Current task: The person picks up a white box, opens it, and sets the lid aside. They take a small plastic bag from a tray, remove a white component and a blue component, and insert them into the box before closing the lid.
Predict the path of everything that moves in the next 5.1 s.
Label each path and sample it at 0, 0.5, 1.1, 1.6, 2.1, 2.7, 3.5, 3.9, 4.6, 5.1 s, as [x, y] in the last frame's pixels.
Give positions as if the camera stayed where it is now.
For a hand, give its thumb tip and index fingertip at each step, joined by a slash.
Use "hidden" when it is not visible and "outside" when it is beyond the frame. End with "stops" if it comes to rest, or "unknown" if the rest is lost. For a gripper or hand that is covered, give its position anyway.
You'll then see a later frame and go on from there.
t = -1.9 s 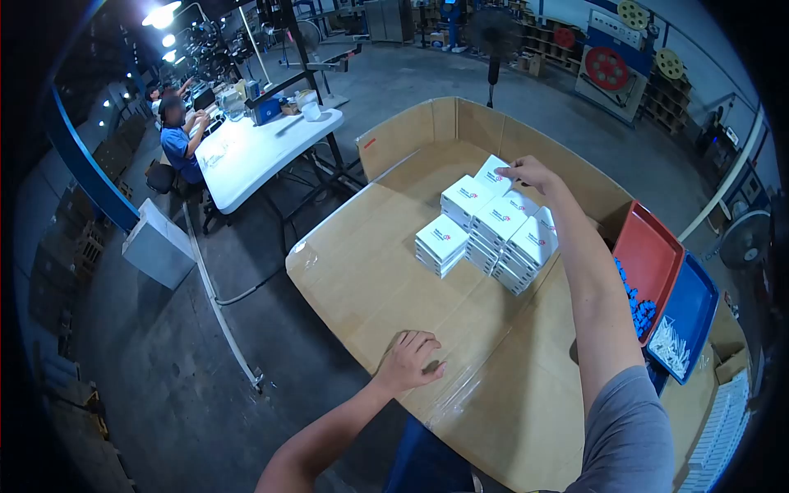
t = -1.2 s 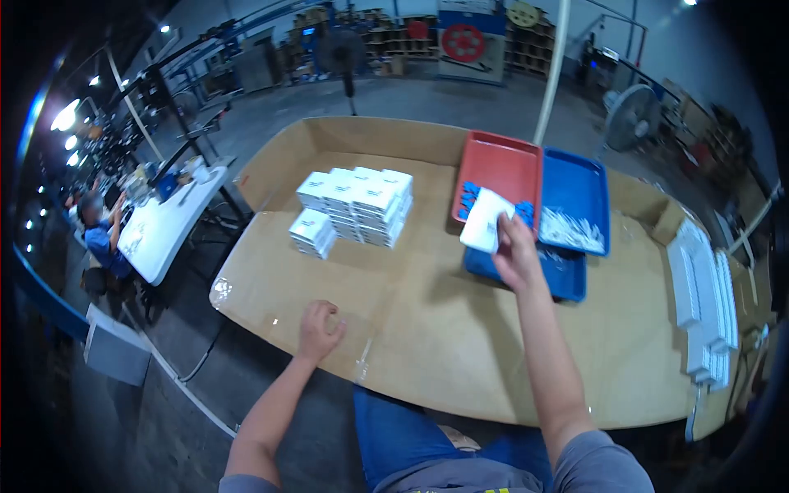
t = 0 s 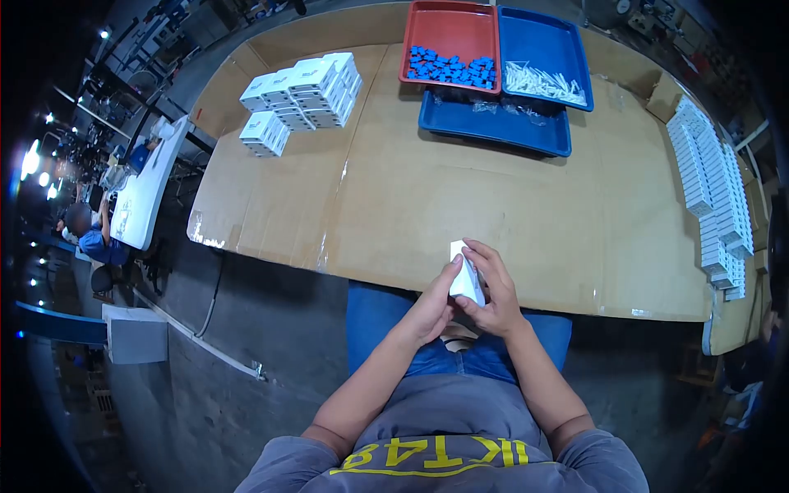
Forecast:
white box base: [462, 272] [468, 267] [467, 265] [454, 256] [448, 247] [447, 245] [447, 261] [442, 272] [445, 269] [462, 279]
white box lid: [470, 275] [475, 272] [475, 269] [463, 258] [455, 246] [456, 247] [455, 258] [451, 270] [454, 266] [472, 283]
left hand: [456, 256]/[476, 264] [461, 256]/[481, 260] [461, 255]/[480, 266] [455, 250]/[448, 233] [451, 253]/[442, 223] [454, 256]/[435, 216] [451, 277]/[443, 236] [437, 287]/[438, 243] [416, 244]/[445, 236] [449, 259]/[478, 262]
right hand: [454, 299]/[466, 250] [465, 298]/[473, 247] [477, 291]/[473, 246] [471, 267]/[468, 235] [461, 273]/[460, 244] [472, 259]/[466, 238] [450, 276]/[453, 249] [451, 284]/[448, 257] [455, 299]/[467, 248] [456, 309]/[468, 257]

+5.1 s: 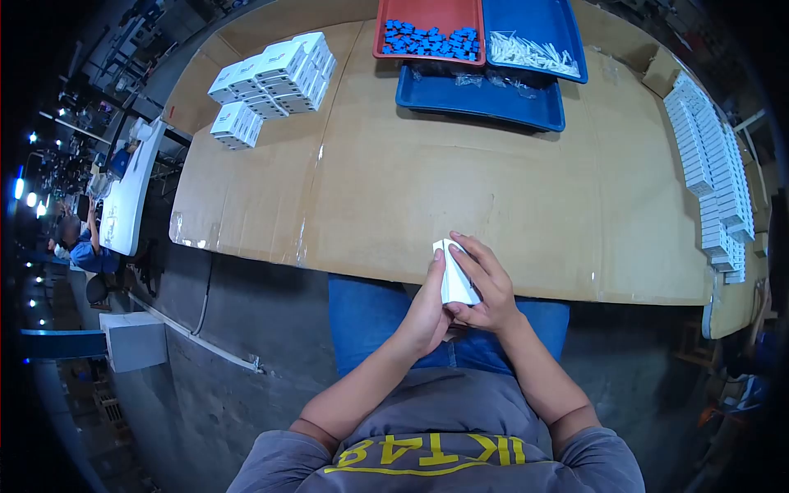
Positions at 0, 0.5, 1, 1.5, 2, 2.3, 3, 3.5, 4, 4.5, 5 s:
white box base: [448, 272] [452, 271] [442, 256] [427, 252] [426, 250] [431, 250] [444, 254] [439, 251] [436, 255] [434, 264] [442, 258]
white box lid: [459, 276] [464, 272] [454, 251] [441, 255] [439, 253] [444, 252] [453, 253] [451, 255] [446, 254] [448, 261] [453, 255]
left hand: [433, 250]/[465, 251] [440, 253]/[470, 253] [458, 258]/[431, 225] [427, 247]/[436, 239] [429, 245]/[444, 245] [433, 247]/[448, 248] [466, 281]/[435, 215] [430, 250]/[433, 214] [426, 269]/[432, 219] [423, 276]/[434, 225] [455, 289]/[423, 216]
right hand: [442, 306]/[453, 249] [458, 304]/[462, 250] [485, 261]/[464, 228] [448, 281]/[449, 246] [449, 278]/[448, 247] [454, 281]/[453, 250] [463, 267]/[458, 242] [448, 278]/[458, 236] [443, 286]/[451, 248] [450, 290]/[455, 252] [453, 265]/[448, 239]

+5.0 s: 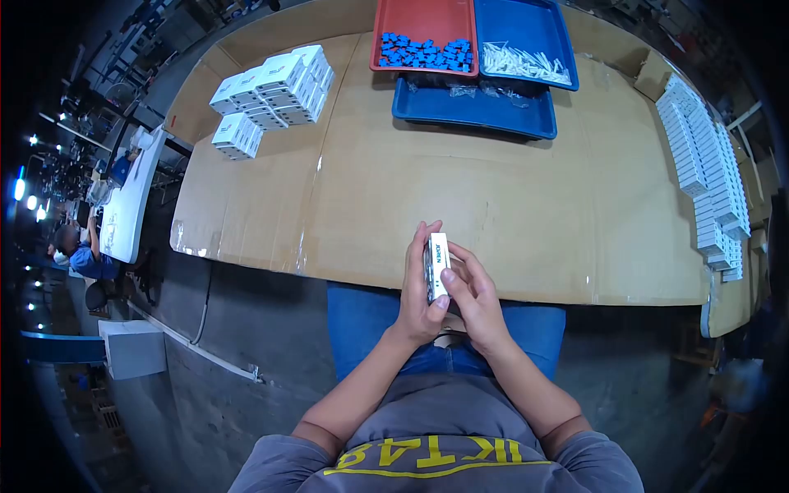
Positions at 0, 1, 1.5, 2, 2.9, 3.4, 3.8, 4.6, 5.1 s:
white box base: [438, 264] [424, 262] [444, 279] [453, 263] [432, 255] [429, 255] [436, 265] [419, 268] [433, 265]
white box lid: [448, 260] [435, 263] [456, 281] [463, 259] [443, 256] [440, 254] [447, 261] [434, 263] [443, 260]
left hand: [450, 292]/[419, 224] [412, 262]/[421, 224] [426, 255]/[465, 259] [459, 269]/[432, 228] [438, 257]/[437, 238] [440, 273]/[413, 217] [424, 253]/[425, 221] [408, 271]/[418, 228] [451, 290]/[414, 222]
right hand: [447, 269]/[443, 245] [437, 300]/[449, 245] [437, 319]/[452, 252] [488, 258]/[465, 232] [451, 283]/[451, 252] [463, 260]/[453, 239] [447, 278]/[452, 241] [437, 291]/[439, 258] [445, 269]/[436, 251]

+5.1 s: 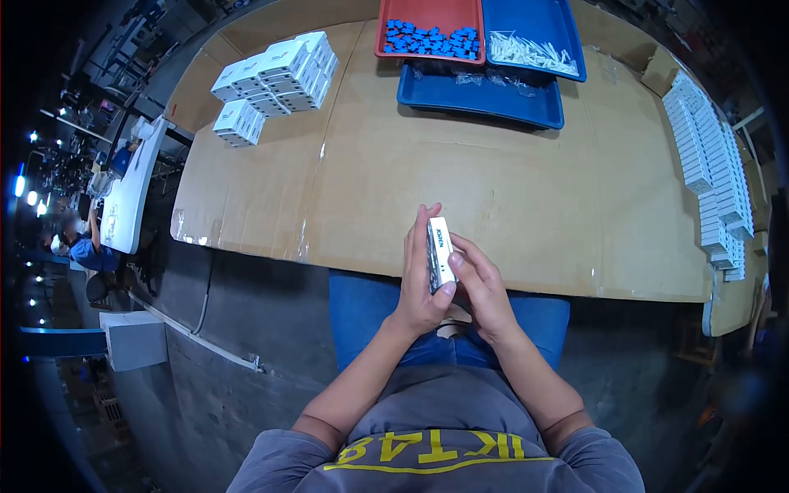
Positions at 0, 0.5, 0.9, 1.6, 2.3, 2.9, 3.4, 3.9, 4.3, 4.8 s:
white box base: [439, 253] [431, 262] [440, 252] [454, 271] [455, 267] [468, 278] [464, 285] [479, 281] [473, 296] [491, 267]
white box lid: [449, 248] [440, 259] [451, 247] [464, 274] [461, 258] [478, 272] [478, 283] [490, 275] [480, 297] [503, 269]
left hand: [457, 278]/[420, 208] [426, 278]/[427, 228] [455, 286]/[426, 213] [440, 246]/[473, 249] [427, 232]/[469, 242] [488, 321]/[464, 234] [461, 312]/[466, 249] [459, 251]/[489, 242] [459, 261]/[493, 264] [480, 234]/[507, 247]
right hand: [451, 256]/[441, 238] [439, 270]/[435, 243] [453, 260]/[441, 239] [447, 309]/[459, 245] [486, 245]/[474, 227] [475, 280]/[475, 251] [478, 295]/[472, 260] [483, 318]/[515, 253] [460, 336]/[478, 271] [486, 302]/[504, 239]

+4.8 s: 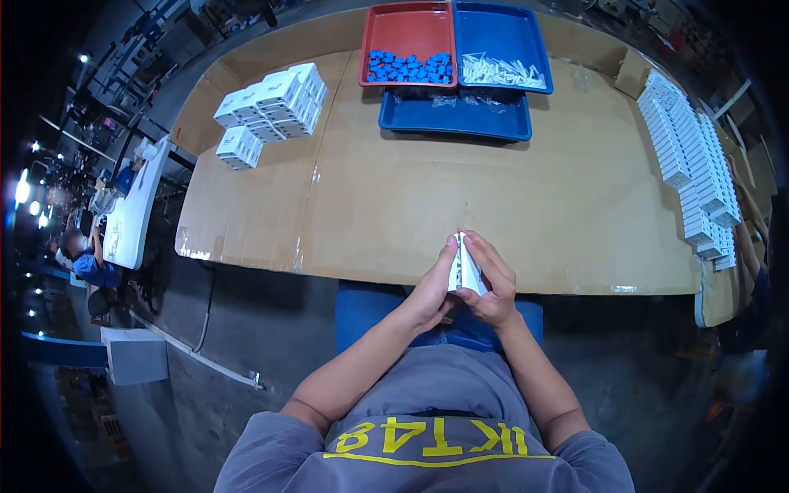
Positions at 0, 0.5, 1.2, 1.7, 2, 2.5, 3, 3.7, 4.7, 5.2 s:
white box base: [459, 265] [452, 223] [432, 207] stops
white box lid: [471, 267] [497, 212] [490, 205] stops
small clear plastic bag: hidden hidden hidden hidden [444, 100] [446, 111] [442, 185] [440, 190] [436, 184] [457, 178]
left hand: [447, 236]/[476, 248] [436, 205]/[448, 193] [439, 234]/[439, 216] [437, 233]/[436, 217] [437, 235]/[435, 218] [423, 213]/[411, 188] [429, 173]/[441, 180] [424, 177]/[436, 177] [417, 176]/[434, 177] [439, 187]/[443, 186]
right hand: [452, 294]/[467, 239] [494, 211]/[505, 199] [481, 229]/[487, 214] [451, 120]/[460, 110] [430, 113]/[452, 109] [458, 120]/[459, 120] [456, 177]/[454, 176] [447, 178]/[442, 183] [446, 174]/[440, 178] [464, 168]/[457, 177]

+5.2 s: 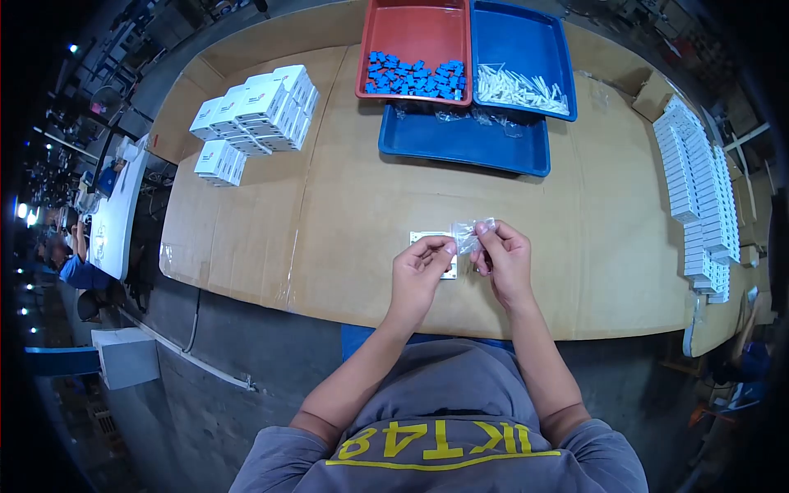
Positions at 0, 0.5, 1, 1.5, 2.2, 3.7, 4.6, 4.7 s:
small clear plastic bag: [471, 235] [446, 241] [444, 235] [444, 237] [446, 242] [441, 258] [449, 285] [449, 286]
left hand: [450, 246]/[454, 242] [445, 245]/[444, 242] [456, 251]/[453, 246] [453, 255]/[445, 251] [438, 245]/[444, 249] [455, 278]/[448, 244] [450, 266]/[466, 275] [451, 268]/[466, 278]
right hand: [480, 224]/[470, 232] [452, 246]/[452, 237] [458, 246]/[455, 240] [463, 243]/[460, 233] [462, 250]/[463, 238] [458, 255]/[459, 245] [472, 254]/[446, 252] [468, 257]/[444, 263]

